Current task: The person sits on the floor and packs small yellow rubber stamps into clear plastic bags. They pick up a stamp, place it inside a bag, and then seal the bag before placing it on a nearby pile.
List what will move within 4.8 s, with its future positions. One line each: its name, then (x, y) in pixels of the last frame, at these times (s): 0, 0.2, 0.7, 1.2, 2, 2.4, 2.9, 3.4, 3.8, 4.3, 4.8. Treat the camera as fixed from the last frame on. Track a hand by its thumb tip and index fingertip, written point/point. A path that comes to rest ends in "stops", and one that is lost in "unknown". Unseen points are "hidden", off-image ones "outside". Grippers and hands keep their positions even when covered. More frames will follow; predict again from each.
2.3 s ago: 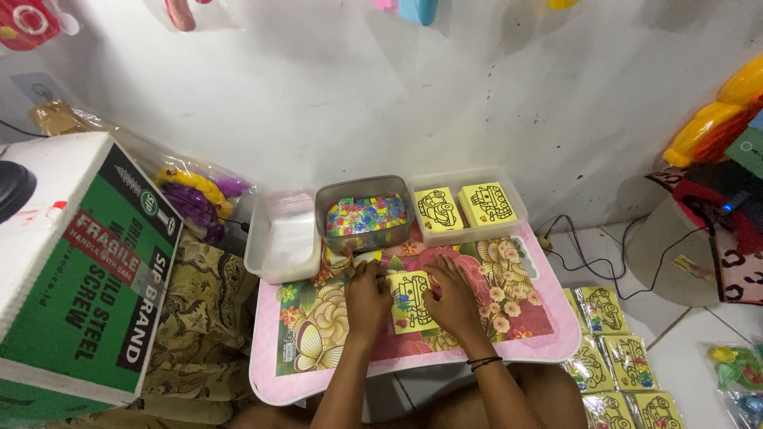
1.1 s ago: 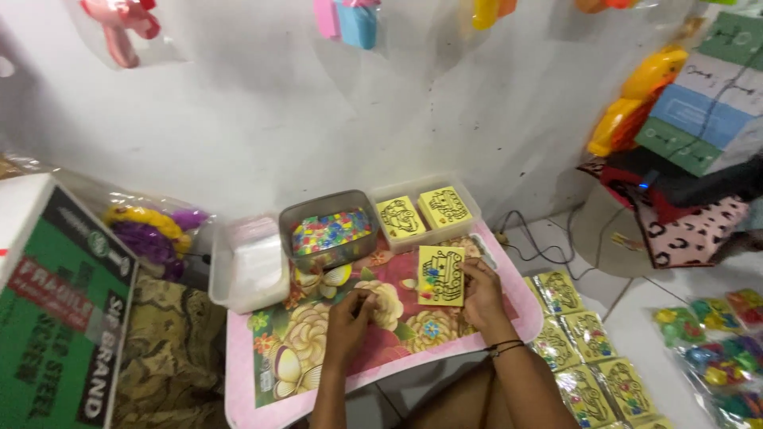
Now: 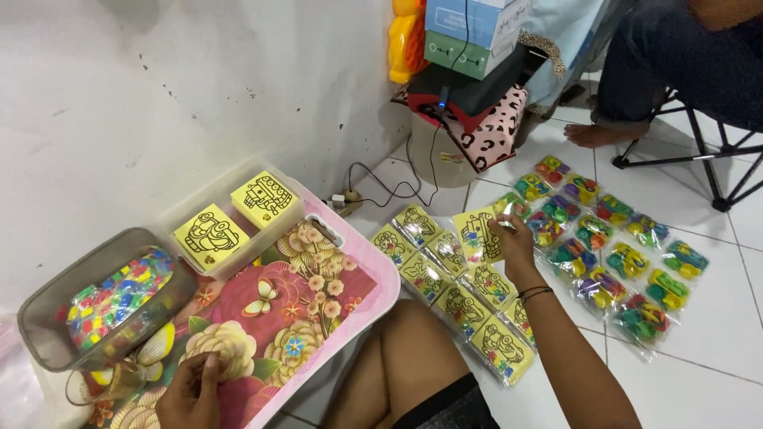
bagged yellow picture card: (479, 235) (471, 235) (419, 232) (393, 244) (386, 244) hidden hidden hidden hidden hidden hidden
clear plastic bag: hidden hidden hidden hidden hidden hidden hidden hidden hidden (28, 374) outside
left hand: (211, 357)/(219, 358) (213, 356)/(221, 360) (209, 363)/(218, 368) (204, 365)/(215, 372) (203, 365)/(213, 367) (212, 345)/(222, 345) (183, 354)/(195, 350) (101, 415)/(98, 403) outside (20, 406)/(19, 413) outside
right hand: (489, 222)/(495, 221) (480, 220)/(489, 225) (420, 227)/(426, 226) (400, 232)/(405, 236) (383, 254)/(382, 237) (357, 202)/(352, 198) (204, 341)/(194, 346) (212, 320)/(245, 316) (229, 309)/(258, 312) (226, 305)/(255, 311) (222, 307)/(249, 313)

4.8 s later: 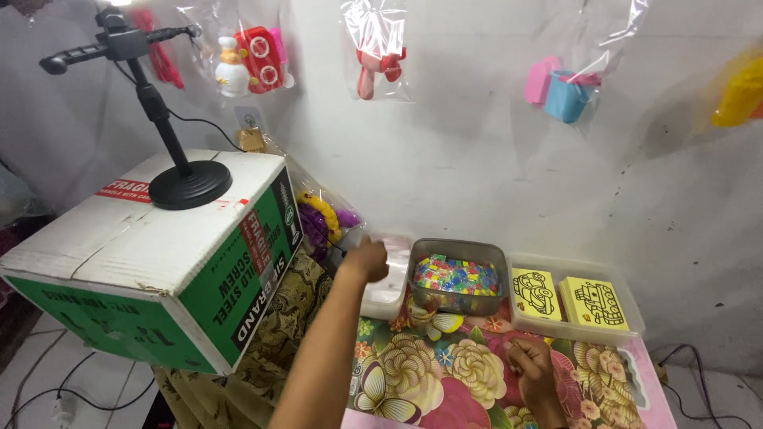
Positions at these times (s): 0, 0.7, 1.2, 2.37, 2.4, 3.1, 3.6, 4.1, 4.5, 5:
clear plastic bag: (384, 260) (502, 338) (490, 344) (487, 352) (487, 352) (487, 356) (484, 347) (484, 343) stops
left hand: (379, 264)/(378, 252) (478, 374)/(477, 359) (489, 358)/(490, 335) (474, 354)/(479, 350) (473, 352)/(478, 353) (474, 350)/(468, 365) (470, 348)/(468, 363) (465, 342)/(469, 352) (465, 340)/(470, 357) (458, 335)/(468, 351)
right hand: (507, 345)/(520, 369) (536, 352)/(524, 360) (507, 339)/(498, 342) (505, 342)/(508, 341) (507, 342)/(508, 341) (509, 339)/(509, 340) (523, 335)/(521, 334) (521, 335)/(525, 338) (530, 337)/(510, 326) (572, 337)/(561, 332)

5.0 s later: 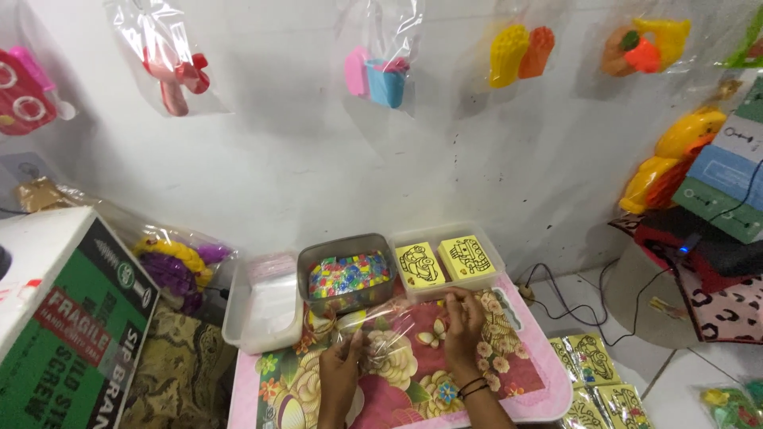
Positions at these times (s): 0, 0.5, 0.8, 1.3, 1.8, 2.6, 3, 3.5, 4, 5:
clear plastic bag: (381, 330) (378, 322) (382, 322) (379, 325) (382, 329) (383, 339) (381, 341) (393, 347) (416, 340) (404, 344)
yellow card with tank drawing: (466, 256) (459, 250) (459, 251) (460, 263) (442, 306) (445, 314) (441, 321) (431, 336) (411, 342) (392, 348)
left hand: (360, 332)/(373, 342) (362, 331)/(371, 342) (359, 328)/(372, 341) (356, 331)/(364, 348) (358, 333)/(369, 343) (365, 334)/(376, 344) (373, 338)/(381, 345) (386, 348)/(393, 352) (388, 347)/(380, 364) (381, 344)/(386, 344)
right hand: (452, 295)/(444, 294) (460, 269)/(467, 267) (468, 263)/(466, 265) (484, 260)/(468, 257) (448, 315)/(466, 281) (455, 316)/(467, 287) (451, 319)/(458, 291) (432, 332)/(435, 304) (437, 331)/(436, 319) (434, 340)/(429, 311)

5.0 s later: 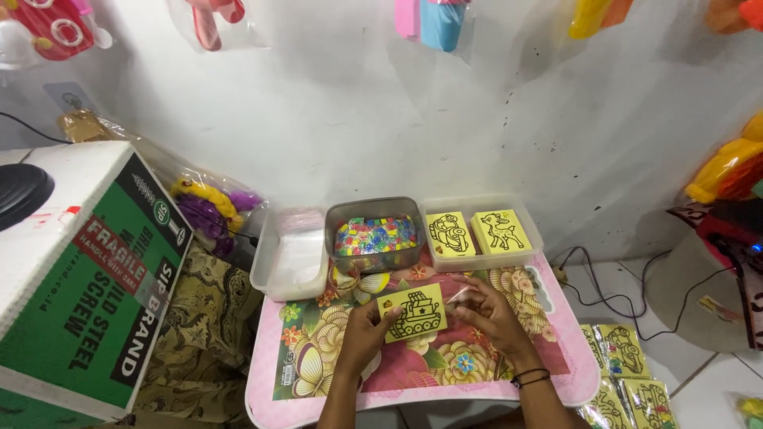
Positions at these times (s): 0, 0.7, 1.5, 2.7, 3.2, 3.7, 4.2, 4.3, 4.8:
clear plastic bag: (423, 310) (421, 309) (422, 305) (404, 304) (402, 303) (410, 301) (413, 305) (413, 306) (410, 310)
yellow card with tank drawing: (411, 312) (408, 312) (407, 309) (399, 306) (399, 304) (397, 303) (397, 309) stops
strip of colourful small packets: hidden hidden hidden hidden (355, 238) (399, 217) (456, 288) (455, 293) (414, 298)
left hand: (401, 307)/(405, 308) (396, 306)/(402, 297) (394, 304)/(399, 296) (380, 297)/(386, 293) (380, 293)/(387, 288) (379, 295)/(385, 292) (380, 303)/(385, 297) stops
right hand: (455, 310)/(453, 281) (461, 304)/(457, 276) (467, 298)/(468, 276) (366, 236)/(359, 236) (360, 236)/(352, 239) (409, 211)/(411, 213) (476, 285)/(472, 277) (473, 290)/(469, 280) (432, 297)/(438, 290)

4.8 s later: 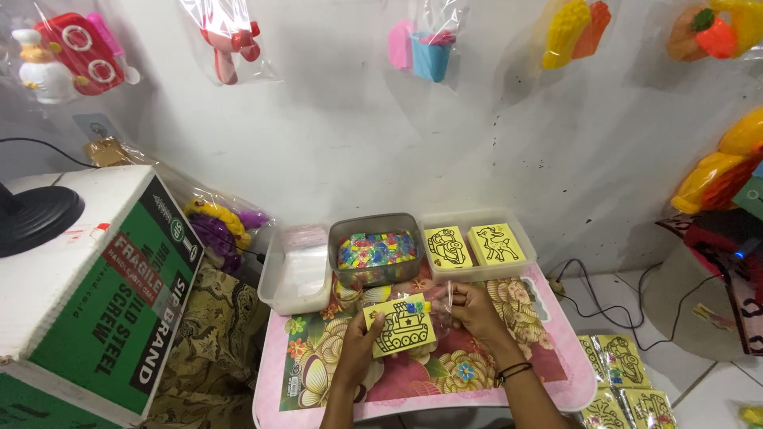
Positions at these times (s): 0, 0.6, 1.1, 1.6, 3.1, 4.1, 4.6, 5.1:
clear plastic bag: (411, 321) (413, 330) (417, 331) (418, 332) (399, 333) (400, 333) (402, 328) (409, 318)
strip of colourful small packets: (415, 309) (398, 317) (401, 318) (397, 319) hidden hidden (376, 316) (382, 311)
thin wooden stick: hidden hidden hidden hidden hidden (348, 299) (351, 290) (464, 274)
left hand: (384, 314)/(390, 312) (393, 318)/(399, 314) (397, 320)/(404, 320) (398, 320)/(403, 326) (382, 321)/(385, 325) (384, 316)/(390, 317) (384, 312)/(392, 314) (384, 312)/(392, 310)
right hand: (432, 307)/(438, 301) (413, 316)/(423, 312) (414, 319)/(418, 316) (412, 321)/(417, 317) (346, 308)/(350, 304) (357, 299)/(358, 303) (356, 289)/(352, 291) (470, 271)/(469, 273)

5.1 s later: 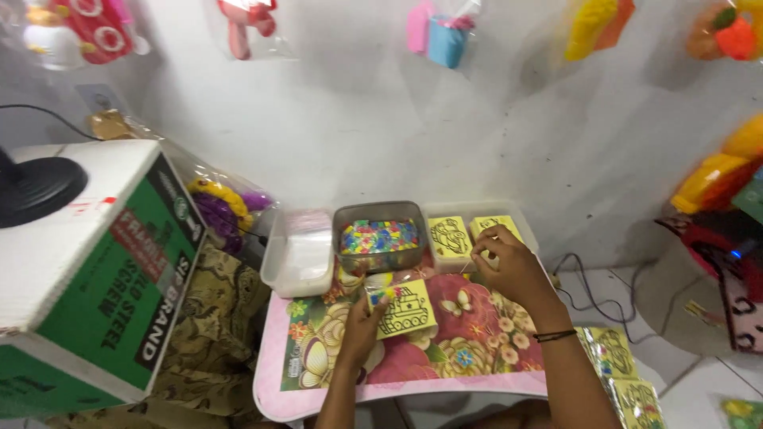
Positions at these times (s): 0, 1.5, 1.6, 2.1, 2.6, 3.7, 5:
thin wooden stick: (469, 262) (483, 287) (478, 287) (473, 292) (462, 294) (439, 307) hidden
left hand: (387, 297)/(395, 295) (387, 298)/(394, 298) (387, 298)/(394, 297) (387, 298)/(393, 297) (386, 297)/(391, 297) (388, 300)/(392, 302) (397, 311)/(392, 296)
right hand: (475, 259)/(474, 262) (492, 299)/(497, 306) (483, 297)/(482, 304) (475, 297)/(474, 300) (469, 296)/(463, 294) (451, 307)/(442, 304) (416, 310)/(416, 295)

